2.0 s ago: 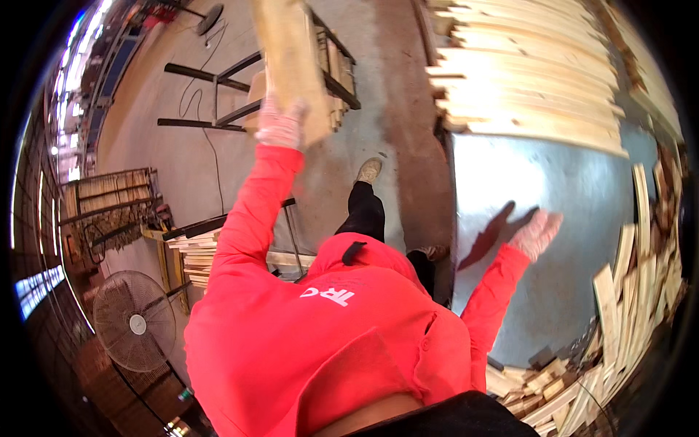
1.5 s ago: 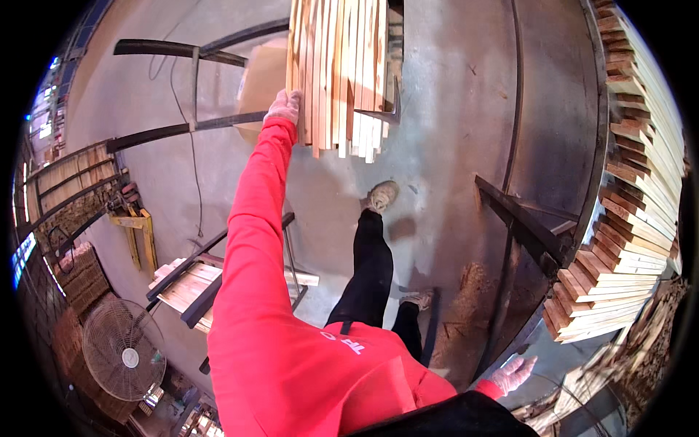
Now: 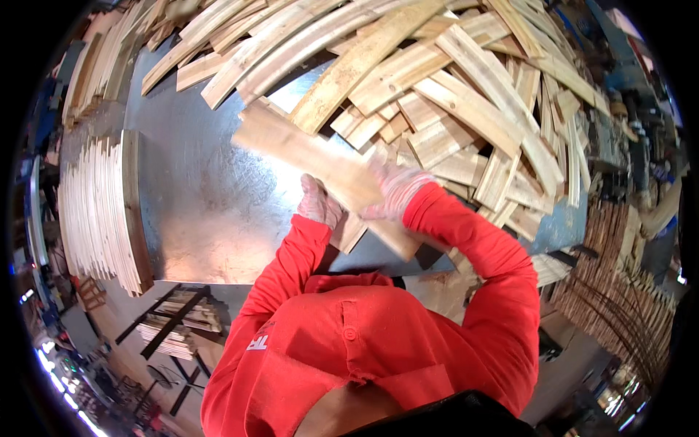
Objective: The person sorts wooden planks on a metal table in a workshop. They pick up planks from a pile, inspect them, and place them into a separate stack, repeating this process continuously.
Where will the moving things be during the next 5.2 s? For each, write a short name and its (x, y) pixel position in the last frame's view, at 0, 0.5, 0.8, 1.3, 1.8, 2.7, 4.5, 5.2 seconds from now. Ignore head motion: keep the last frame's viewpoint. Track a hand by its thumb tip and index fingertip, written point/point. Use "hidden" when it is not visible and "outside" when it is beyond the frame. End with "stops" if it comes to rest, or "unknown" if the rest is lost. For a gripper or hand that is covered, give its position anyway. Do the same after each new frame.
bunch of pale planks: (324, 180) (280, 208) (257, 189) (228, 213) (176, 193) (188, 190) (182, 174) (184, 190)
pinkish wooden plank: (317, 39) (282, 68) (248, 128) (228, 207) (173, 196) hidden hidden hidden
tan wooden plank: (273, 42) (273, 42) (273, 42) (267, 85) (243, 57) hidden hidden hidden
light wooden plank: hidden hidden hidden hidden hidden hidden (321, 44) (197, 182)
left hand: (316, 175)/(324, 165) (280, 205)/(280, 201) (243, 189)/(253, 179) (232, 210)/(240, 202) (164, 189)/(167, 186) (177, 173)/(163, 185) (197, 194)/(162, 189) (202, 210)/(165, 191)
right hand: (368, 197)/(380, 148) (308, 64)/(307, 31) (299, 139)/(313, 94) (280, 84)/(284, 54) (193, 58)/(226, 35) (223, 170)/(246, 159) (281, 75)/(314, 64) (236, 206)/(235, 188)

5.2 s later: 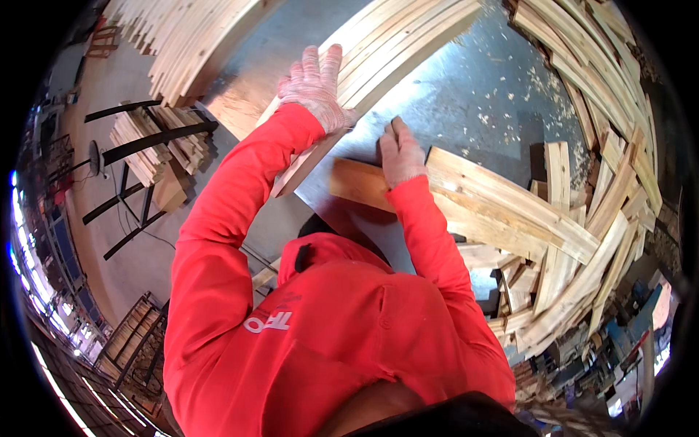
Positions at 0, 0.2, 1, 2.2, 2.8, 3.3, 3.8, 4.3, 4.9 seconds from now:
bunch of pale planks: (355, 71) (339, 60) (297, 57) (337, 38) (337, 38) (337, 38) (337, 38) (337, 38) hidden
rough yellow plank: (448, 213) (448, 213) (448, 213) (394, 156) (415, 159) (436, 179) hidden hidden hidden
pale knotty plank: (511, 202) (511, 202) (511, 202) (512, 190) (415, 158) (434, 183) (441, 185) (454, 155) hidden
light wooden plank: (377, 82) (349, 71) hidden hidden hidden hidden hidden hidden hidden
golden yellow plank: hidden hidden hidden hidden hidden (573, 263) (442, 207) (444, 179) hidden
bunch of light planks: hidden hidden hidden hidden hidden (551, 231) (551, 231) (476, 234) (451, 222)
left hand: (348, 108)/(329, 43) (317, 73)/(303, 16) (244, 81)/(234, 91) (402, 173)/(395, 163) (416, 178)/(404, 168) (444, 210)/(423, 196) (447, 211)/(439, 201) (450, 218)/(445, 205) (483, 197)/(455, 173)
right hand: (380, 141)/(391, 121) (370, 147)/(384, 128) (288, 68)/(338, 49) (524, 220)/(539, 185) (533, 233)/(564, 225) (550, 279)/(572, 292) (512, 254)/(553, 246) (483, 268)/(507, 247) (486, 211)/(504, 201)

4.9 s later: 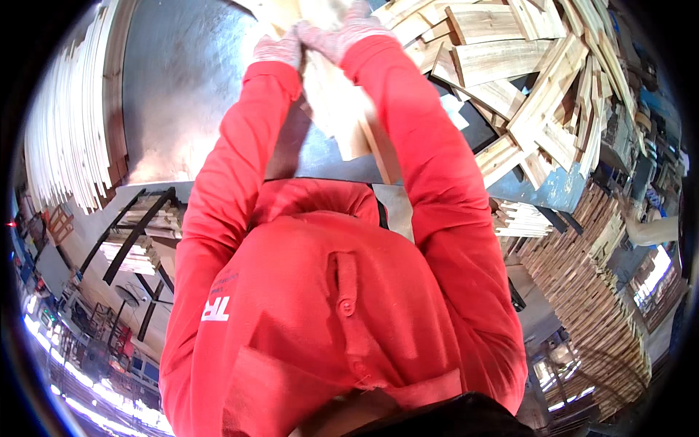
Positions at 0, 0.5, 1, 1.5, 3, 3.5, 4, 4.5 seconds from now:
bunch of light planks: (328, 76) (223, 65) (205, 77) (203, 65) (165, 104) hidden hidden hidden
left hand: (319, 27)/(288, 39) (243, 89)/(184, 67) (221, 119)/(171, 96) (228, 114)/(180, 93) (167, 127)/(159, 101) unknown
right hand: (310, 30)/(360, 13) (341, 82)/(316, 35) (369, 9)/outside unknown

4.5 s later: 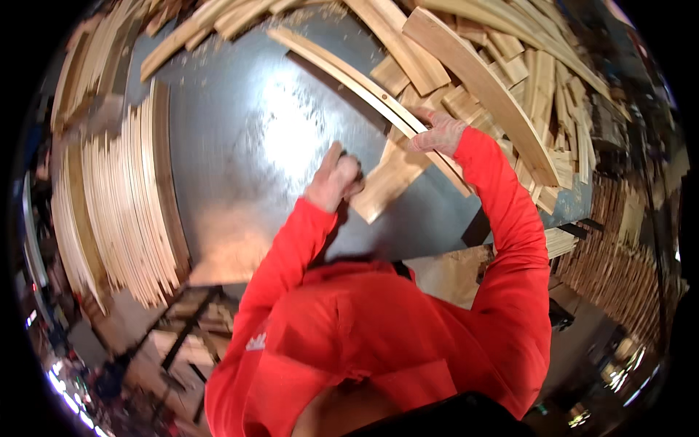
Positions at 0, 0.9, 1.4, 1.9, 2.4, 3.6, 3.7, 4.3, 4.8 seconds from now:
bunch of wooden planks: (377, 104) (307, 158) (316, 149) (324, 148) (301, 155) (204, 165) (205, 162) (216, 192) (223, 216)
wide pale plank: hidden outside (454, 67) (339, 148) (316, 148) hidden hidden hidden hidden
pale wooden plank: hidden (402, 18) (432, 54) (461, 99) (331, 69) (237, 147) (234, 141) hidden hidden
wide pinkish plank: hidden hidden hidden hidden hidden (348, 35) (293, 69) (235, 157) (266, 187)
rough tan plank: hidden hidden hidden hidden hidden (230, 95) (230, 95) (233, 139) (281, 155)
left hand: (344, 161)/(345, 151) (317, 170)/(311, 173) (310, 137)/(304, 144) (321, 136)/(322, 136) (304, 143)/(305, 137) (246, 198)/(199, 194) (244, 194)/(198, 192) (238, 197)/(194, 195) (248, 206)/(195, 196)
right hand: (406, 144)/(404, 119) (460, 30)/outside (457, 56)/(443, 49) (470, 135)/(470, 85) (357, 77)/(318, 51) (327, 10)/(323, 18) (266, 33)/(263, 46) (227, 170)/(240, 139) (251, 166)/(262, 130)

